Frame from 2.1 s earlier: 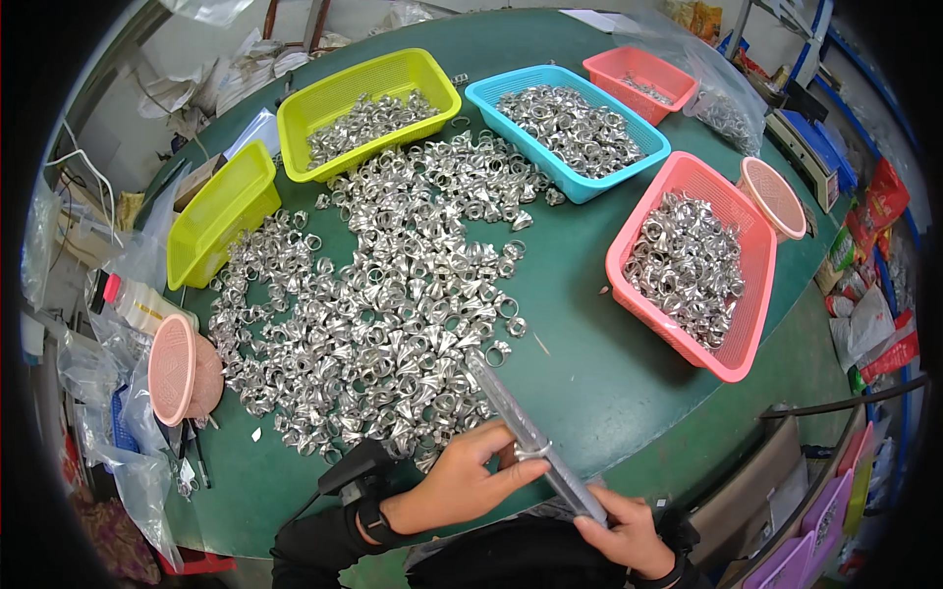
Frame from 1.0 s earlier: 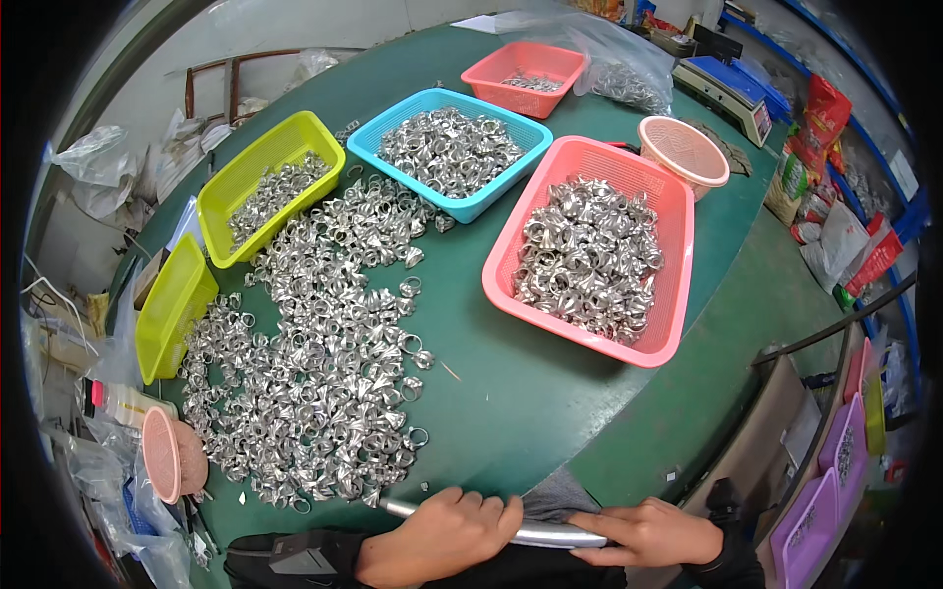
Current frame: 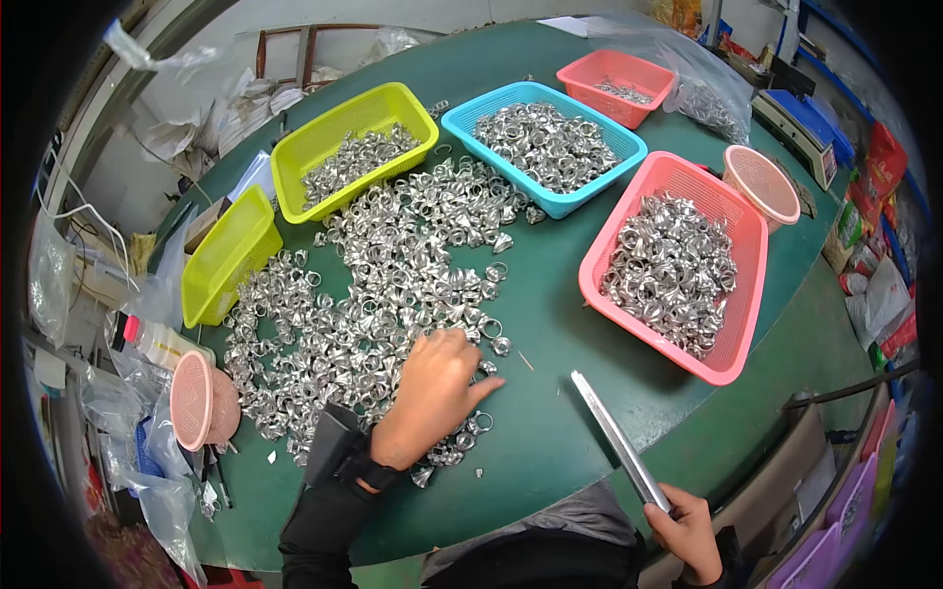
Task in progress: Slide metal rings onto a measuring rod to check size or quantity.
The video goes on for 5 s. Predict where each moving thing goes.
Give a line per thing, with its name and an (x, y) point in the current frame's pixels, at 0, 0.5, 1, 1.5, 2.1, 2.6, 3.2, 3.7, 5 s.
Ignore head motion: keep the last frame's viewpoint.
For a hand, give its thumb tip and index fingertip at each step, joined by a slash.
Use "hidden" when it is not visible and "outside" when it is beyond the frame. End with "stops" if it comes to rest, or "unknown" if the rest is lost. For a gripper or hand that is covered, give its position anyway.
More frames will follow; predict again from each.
metal ring sizing rod: (625, 448) (582, 484) (571, 483) (560, 475) (531, 444) (590, 479) (589, 465) (565, 463) (593, 469)
silver ring: (485, 371) (484, 393) (489, 426) (522, 456) (482, 423) hidden hidden hidden hidden
silver ring: (501, 346) (501, 346) (501, 346) (501, 346) (501, 346) (507, 368) (515, 401) (545, 458) hidden
left hand: (495, 380)/(479, 365) (477, 408)/(482, 382) (477, 439)/(482, 401) (514, 472)/(518, 444) (481, 425)/(480, 411) (575, 278)/(558, 235) (518, 419)/(516, 384) (541, 481)/(551, 445) (499, 320)/(504, 289)
right hand: (646, 512)/(643, 498) (622, 531)/(630, 509) (612, 532)/(622, 509) (593, 531)/(603, 507) (567, 519)/(572, 488) (610, 539)/(618, 513) (624, 521)/(633, 499) (600, 521)/(607, 496) (616, 528)/(625, 503)

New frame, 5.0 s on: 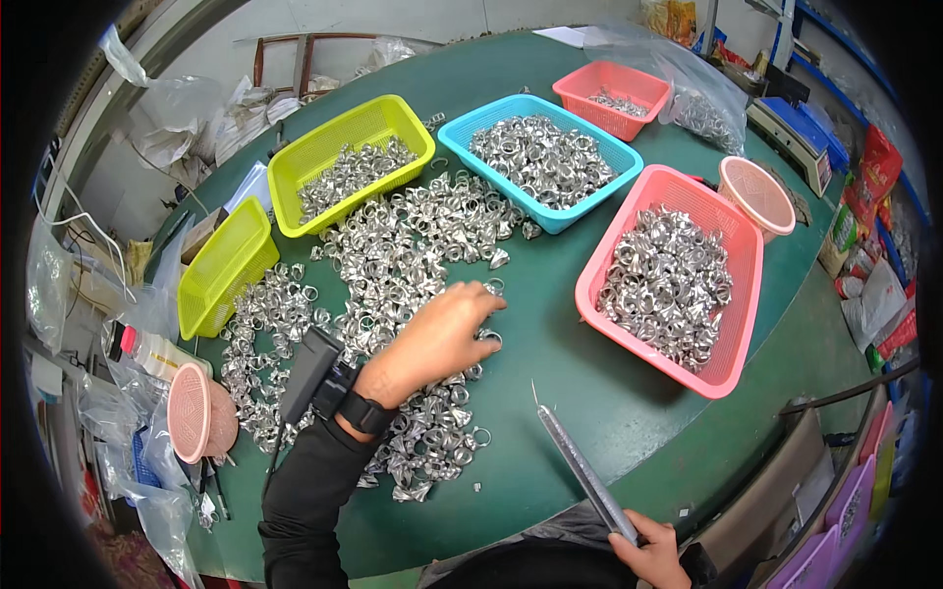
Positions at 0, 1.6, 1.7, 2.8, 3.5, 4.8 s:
metal ring sizing rod: (589, 480) (568, 478) (569, 478) (579, 488) (565, 486) (606, 470)
silver ring: (489, 339) (535, 468) (535, 467) (496, 431) (535, 474) hidden
left hand: (493, 336)/(497, 305) (524, 481)/(530, 451) (524, 482)/(530, 453) (486, 450)/(489, 417) (521, 490)/(527, 465) (531, 212)/(511, 187)

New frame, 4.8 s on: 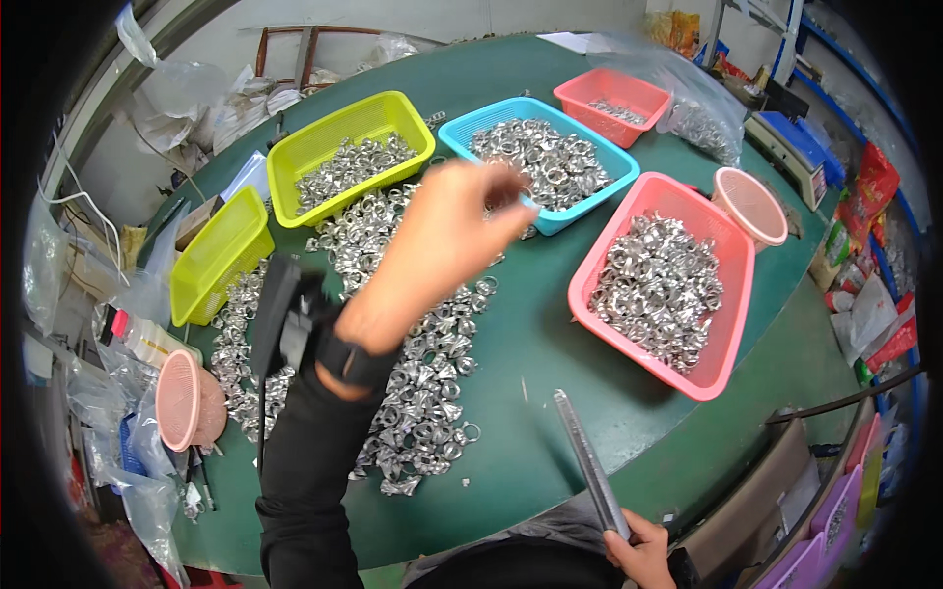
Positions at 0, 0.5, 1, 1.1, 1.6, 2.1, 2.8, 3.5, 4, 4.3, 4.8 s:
metal ring sizing rod: (592, 470) (573, 467) (540, 490) (539, 491) (524, 473) (521, 457) (541, 506) (574, 472) (561, 478) (550, 488) (529, 465)
silver ring: hidden (466, 375) (458, 430) (458, 437) (516, 479) (505, 459) (371, 369) hidden hidden hidden hidden
silver ring: hidden hidden (462, 369) (462, 369) (462, 369) (462, 369) (462, 369) (467, 374) (466, 406) (475, 426) (513, 462)
left hand: (524, 211)/(506, 186) (457, 395)/(454, 389) (459, 435)/(467, 408) (460, 444)/(469, 416) (507, 501)/(509, 476) (511, 482)/(508, 465) (375, 369)/(386, 357) (470, 396)/(477, 367) (461, 411)/(467, 387) (477, 442)/(477, 398) (513, 493)/(518, 436)
right hand: (604, 532)/(608, 509) (599, 527)/(601, 506) (582, 540)/(588, 518) (581, 538)/(587, 517) (567, 535)/(575, 511) (553, 531)/(552, 500) (572, 561)/(571, 537) (599, 533)/(602, 512) (589, 539)/(596, 516) (583, 540)/(592, 521) (561, 532)/(568, 503)

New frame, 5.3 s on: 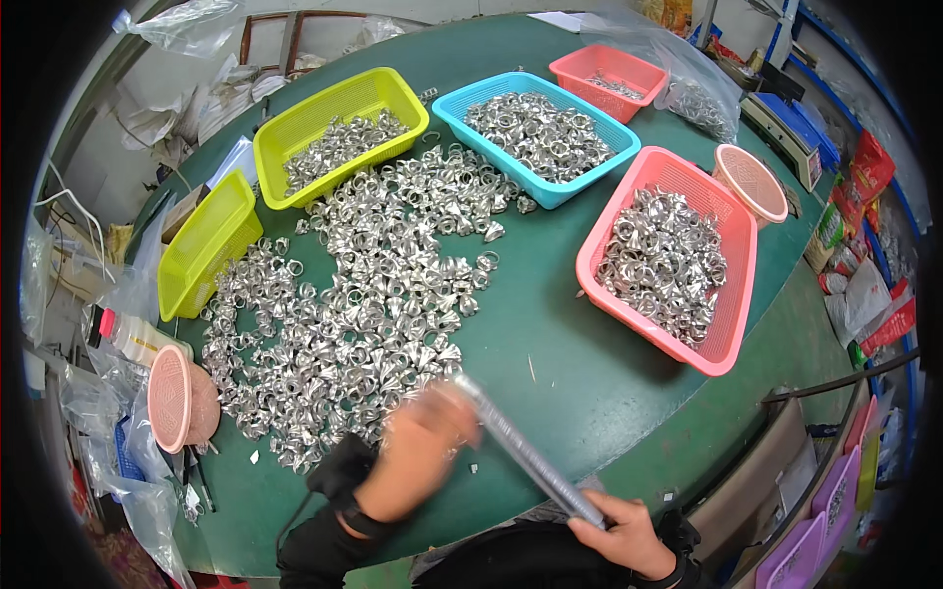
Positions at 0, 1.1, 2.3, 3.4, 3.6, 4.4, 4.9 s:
metal ring sizing rod: (530, 458) (568, 485) (565, 495) (586, 454) (601, 444) (586, 468) (583, 463)
silver ring: hidden (472, 438) (423, 410) hidden hidden hidden hidden
pile of silver rings: (361, 303) (361, 303) (361, 303) (369, 299) (372, 289) stops
left hand: (459, 414)/(469, 420) (470, 454)/(470, 424) (427, 403)/(416, 392) (479, 415)/(472, 334) (486, 383)/(484, 312) (483, 438)/(471, 411) (459, 483)/(457, 451)
right hand: (571, 528)/(576, 497) (610, 531)/(616, 511) (600, 545)/(601, 522) (610, 516)/(607, 499) (621, 513)/(621, 493) (615, 521)/(616, 504) (615, 520)/(617, 506)

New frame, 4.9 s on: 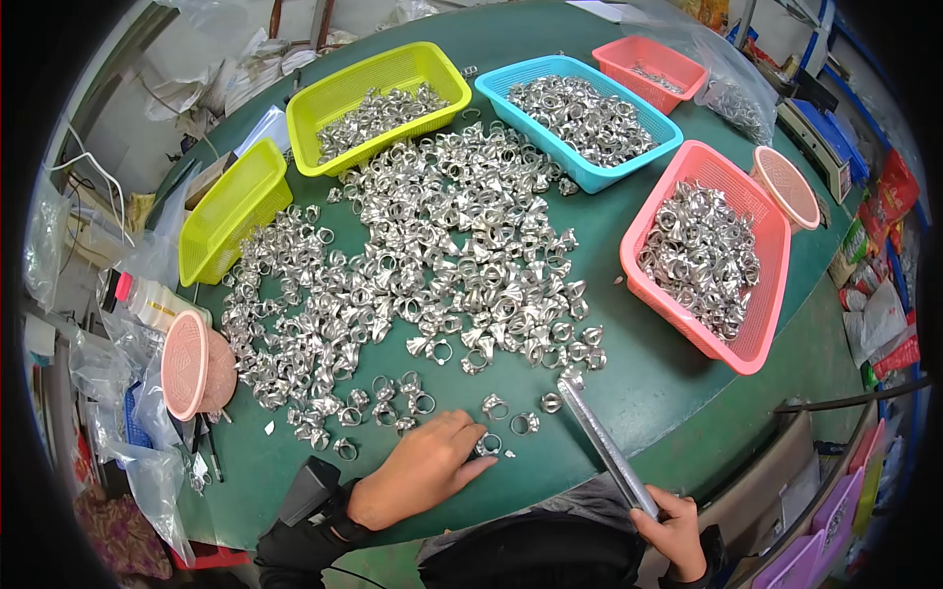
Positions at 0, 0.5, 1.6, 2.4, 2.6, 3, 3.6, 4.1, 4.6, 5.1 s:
metal ring sizing rod: (610, 452) (584, 493) (570, 444) (564, 450) (570, 505) (601, 466) (604, 462) (585, 483) (566, 440) (550, 445)
silver ring: (486, 445) (504, 449) (560, 443) (559, 448) (458, 327) hidden hidden hidden hidden hidden
silver ring: (495, 406) (495, 406) (495, 406) (495, 406) (495, 406) (495, 406) (500, 410) (521, 438) (559, 441) (480, 351)
left hand: (489, 462)/(491, 428) (501, 474)/(517, 432) (561, 473)/(564, 425) (541, 437)/(536, 417) (459, 324)/(452, 305) (548, 181)/(538, 147) (497, 432)/(498, 401) (529, 467)/(540, 432) (562, 471)/(563, 429) (453, 366)/(467, 380)
right hand: (634, 513)/(638, 499) (626, 532)/(636, 511) (596, 518)/(600, 491) (593, 529)/(599, 499) (606, 555)/(610, 528) (619, 526)/(626, 505) (633, 516)/(638, 496) (619, 526)/(629, 503) (593, 510)/(600, 482) (584, 529)/(589, 501)

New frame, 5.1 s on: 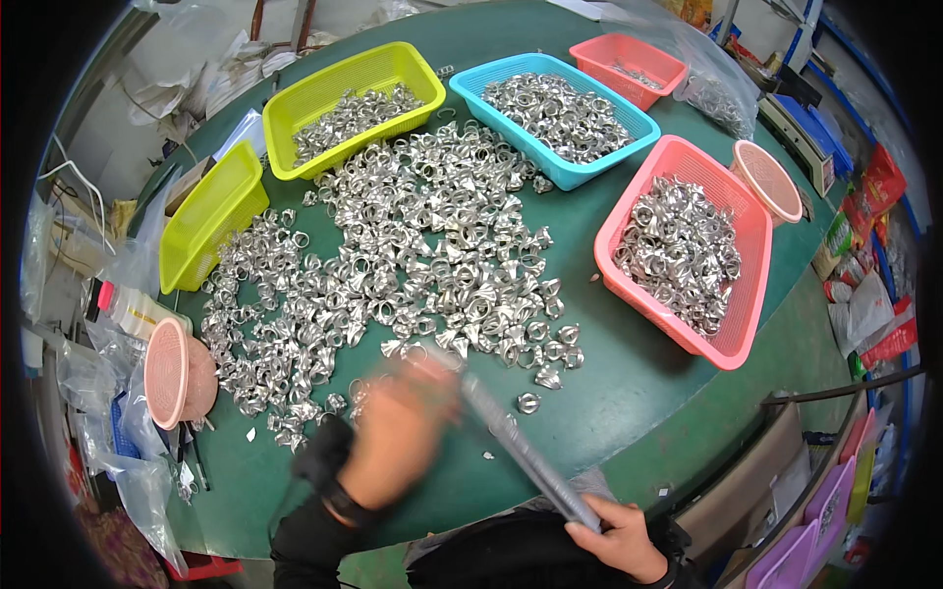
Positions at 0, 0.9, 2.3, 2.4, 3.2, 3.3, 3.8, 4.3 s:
metal ring sizing rod: (523, 449) (615, 434) (549, 452) (549, 452) (548, 453) (547, 450) (544, 445) (528, 479)
silver ring: hidden (504, 428) (537, 451) (537, 451) (538, 453) (538, 450) (533, 438) (298, 291)
left hand: (410, 377)/(428, 390) (506, 438)/(504, 415) (529, 466)/(537, 437) (529, 467)/(538, 439) (536, 470)/(540, 453) (535, 467)/(542, 449) (536, 454)/(535, 446) (404, 339)/(402, 329)
right hand: (565, 533)/(568, 504) (622, 508)/(626, 485) (578, 519)/(585, 493) (578, 520)/(585, 493) (578, 518)/(585, 492) (577, 518)/(585, 492) (571, 523)/(578, 494) (577, 533)/(587, 504)

